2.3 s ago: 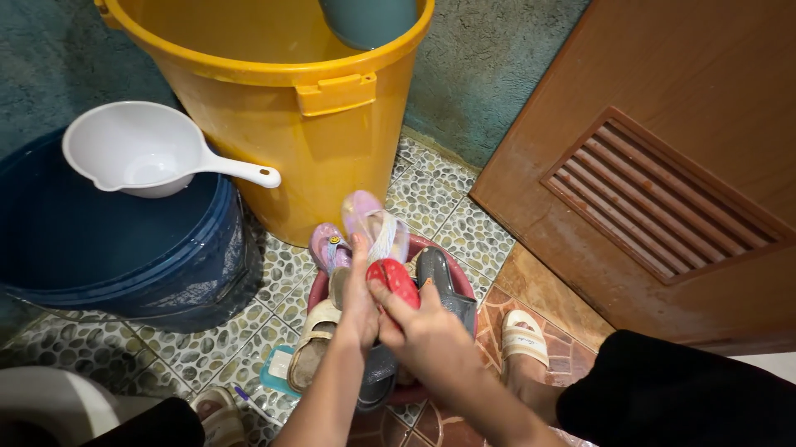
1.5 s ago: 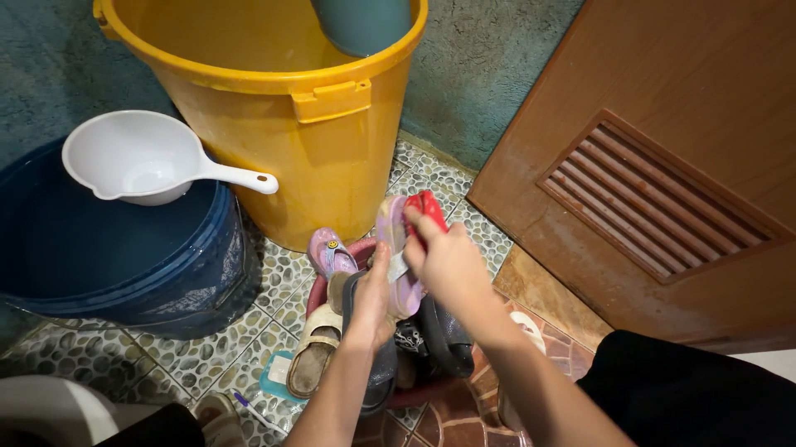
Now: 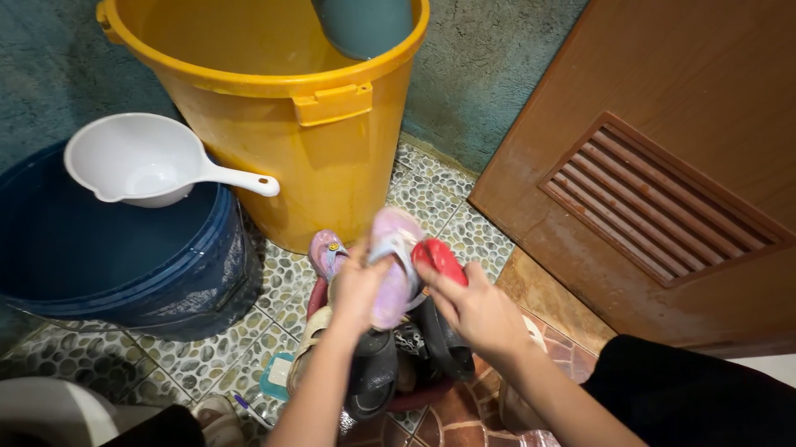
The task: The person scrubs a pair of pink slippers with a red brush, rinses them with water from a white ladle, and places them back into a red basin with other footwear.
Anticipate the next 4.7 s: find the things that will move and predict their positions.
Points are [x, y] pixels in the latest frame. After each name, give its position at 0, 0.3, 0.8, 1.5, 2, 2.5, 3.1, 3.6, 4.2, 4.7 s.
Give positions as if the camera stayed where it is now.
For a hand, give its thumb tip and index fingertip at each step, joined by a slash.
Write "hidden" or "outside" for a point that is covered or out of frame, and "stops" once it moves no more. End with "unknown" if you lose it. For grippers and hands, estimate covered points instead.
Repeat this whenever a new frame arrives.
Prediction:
pink slipper with white strap: [393, 267] [401, 274] [409, 300] [378, 256] [375, 262] [379, 271] [386, 276] [394, 283] [397, 287] [390, 280]
red scrub brush: [442, 264] [438, 224] [406, 215] [407, 275] [411, 264] [412, 237] [420, 230] [418, 220] [422, 222] [413, 229]
left hand: [391, 258]/[377, 232] [403, 258]/[398, 232] [401, 280]/[406, 264] [372, 255]/[381, 243] [366, 255]/[381, 249] [364, 262]/[379, 254] [374, 253]/[388, 252] [383, 257]/[397, 260] [384, 264]/[402, 266] [377, 260]/[394, 259]
right hand: [429, 296]/[417, 265] [424, 257]/[420, 226] [396, 248]/[390, 220] [394, 305]/[385, 269] [395, 295]/[392, 259] [396, 262]/[398, 229] [404, 255]/[407, 220] [407, 226]/[408, 202] [409, 228]/[410, 204] [403, 246]/[400, 222]

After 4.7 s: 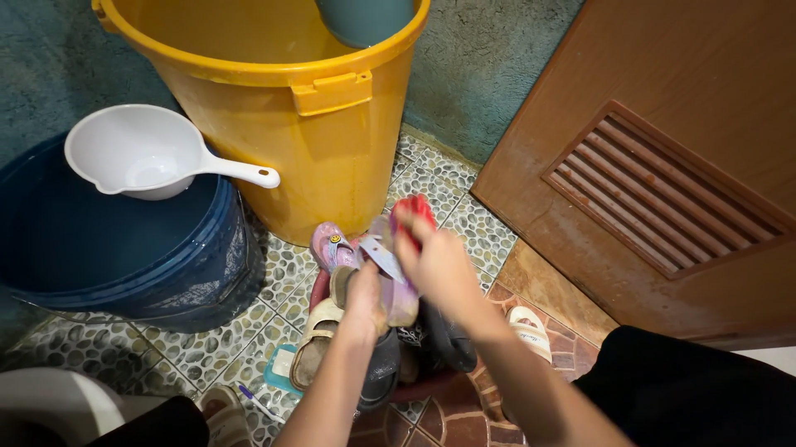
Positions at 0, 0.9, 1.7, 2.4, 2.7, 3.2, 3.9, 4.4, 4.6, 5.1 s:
pink slipper with white strap: [391, 273] [383, 268] [364, 244] [372, 257] [382, 267] [369, 249] [381, 250] [397, 265] stops
red scrub brush: [413, 222] [405, 212] [396, 234] [399, 230] [407, 234] [399, 277] [419, 260] [437, 194] [444, 231] [435, 191]
left hand: [378, 253]/[395, 252] [369, 249]/[385, 248] [360, 236]/[378, 238] [369, 243]/[386, 243] [382, 250]/[399, 251] [363, 242]/[379, 240] [378, 232]/[384, 236] [393, 241]/[390, 244] [394, 238]/[395, 240] [402, 243]/[403, 236]
right hand: [403, 240]/[400, 215] [389, 227]/[388, 203] [378, 258]/[381, 230] [386, 257]/[386, 227] [393, 257]/[394, 231] [383, 314]/[376, 274] [400, 291]/[399, 248] [424, 212]/[423, 178] [429, 254]/[429, 217] [429, 210]/[426, 180]

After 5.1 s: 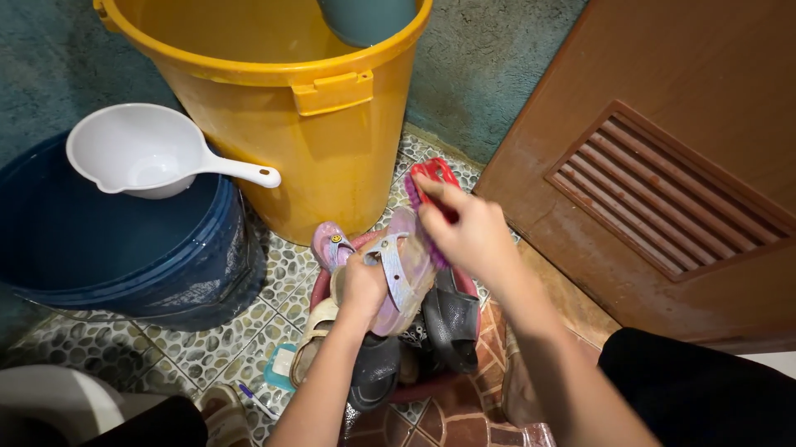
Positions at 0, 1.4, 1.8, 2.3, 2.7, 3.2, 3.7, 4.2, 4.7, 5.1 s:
pink slipper with white strap: [402, 271] [416, 277] [410, 272] [403, 253] [396, 251] [402, 265] [349, 277] [350, 278] [389, 274] [375, 261]
red scrub brush: [434, 194] [431, 171] [451, 226] [435, 226] [421, 226] [422, 229] [420, 231] [419, 230] [425, 256] [406, 235]
left hand: [401, 245]/[403, 238] [413, 253]/[416, 249] [412, 261]/[402, 245] [387, 247]/[396, 212] [398, 273]/[400, 219] [404, 269]/[407, 255] [398, 264]/[403, 255] [408, 271]/[408, 264] [388, 265]/[393, 257] [368, 253]/[368, 238]
right hand: [428, 212]/[426, 183] [421, 170]/[418, 154] [428, 243]/[437, 229] [420, 252]/[424, 251] [405, 281]/[411, 247] [412, 267]/[405, 223] [408, 257]/[407, 232] [403, 251]/[404, 233] [414, 287]/[412, 254] [394, 266]/[392, 234]

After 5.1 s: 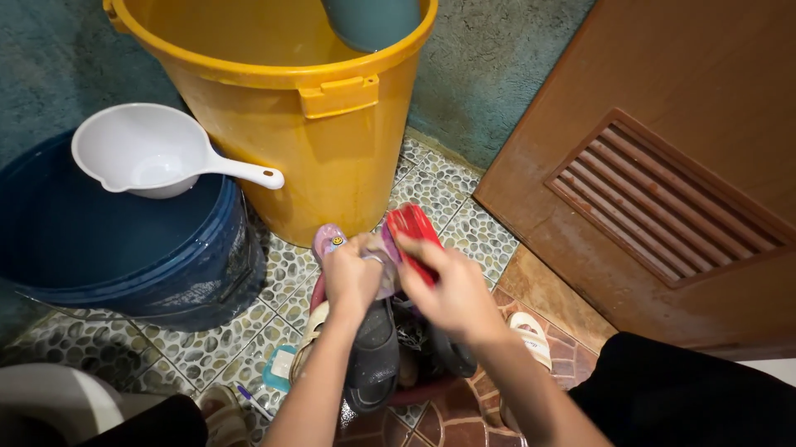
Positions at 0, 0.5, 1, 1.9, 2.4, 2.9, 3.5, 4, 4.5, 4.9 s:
pink slipper with white strap: [381, 263] [417, 285] [398, 280] [426, 301] [377, 265] [433, 289] [405, 232] [371, 222] [403, 247] [386, 237]
red scrub brush: [414, 238] [413, 220] [428, 243] [416, 218] [427, 285] [422, 208] [454, 235] [423, 255] [443, 195] [414, 272]
left hand: [373, 255]/[373, 240] [404, 268]/[408, 255] [394, 262]/[400, 245] [419, 278]/[414, 276] [363, 245]/[366, 229] [416, 274]/[412, 265] [404, 250]/[395, 217] [365, 213]/[374, 207] [395, 243]/[403, 235] [383, 243]/[395, 242]
right hand: [402, 268]/[400, 236] [405, 244]/[400, 224] [418, 275]/[414, 241] [406, 247]/[407, 231] [408, 314]/[411, 278] [408, 233]/[410, 212] [430, 251]/[443, 245] [390, 291]/[411, 251] [423, 219]/[426, 186] [396, 309]/[396, 267]

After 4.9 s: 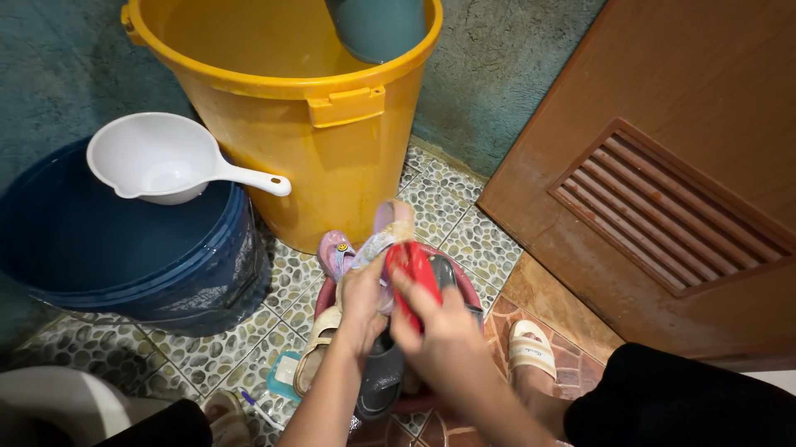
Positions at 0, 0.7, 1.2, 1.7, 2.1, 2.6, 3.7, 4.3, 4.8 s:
pink slipper with white strap: [386, 245] [390, 262] [394, 248] [392, 253] [402, 278] [410, 274] [407, 276] [403, 272] [406, 279]
red scrub brush: [413, 279] [424, 244] [412, 283] [414, 260] [429, 230] [438, 212] [448, 223] [447, 247] [443, 240]
left hand: [382, 251]/[394, 249] [394, 258]/[403, 258] [388, 258]/[401, 257] [391, 266]/[401, 267] [404, 268]/[412, 266] [405, 267]/[415, 263] [402, 270]/[414, 268] [396, 268]/[405, 266] [400, 272]/[411, 273]
right hand: [396, 316]/[396, 275] [410, 274]/[412, 243] [403, 318]/[398, 276] [407, 294]/[401, 260] [419, 271]/[410, 238] [422, 239]/[422, 206] [434, 246]/[436, 218] [429, 267]/[435, 237] [429, 263]/[431, 233]

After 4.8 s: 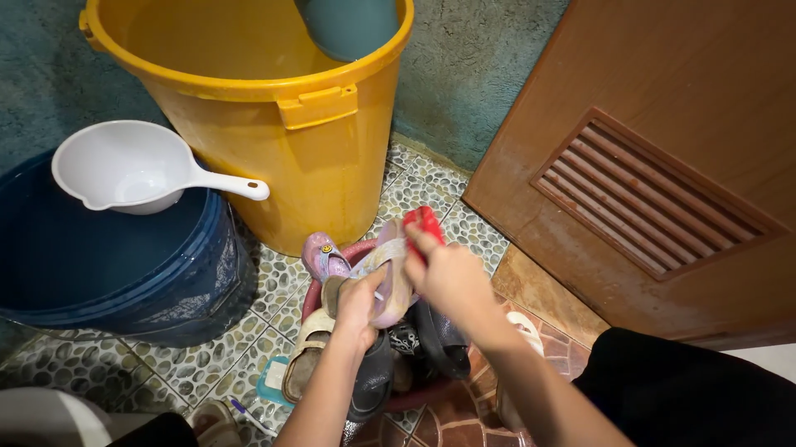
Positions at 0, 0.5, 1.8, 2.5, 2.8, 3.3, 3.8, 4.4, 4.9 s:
pink slipper with white strap: [391, 273] [390, 275] [385, 275] [399, 280] [383, 276] [382, 261] stops
red scrub brush: [423, 232] [419, 233] [417, 245] [437, 227] [413, 255] [400, 274] [401, 285] [396, 294] [395, 297]
right hand: [410, 256]/[412, 226] [408, 263]/[405, 231] [412, 274]/[408, 244] [429, 225]/[427, 212] [402, 279]/[404, 244] [393, 300]/[390, 264] [395, 322]/[386, 280] [398, 334]/[379, 293] [396, 339]/[376, 301]

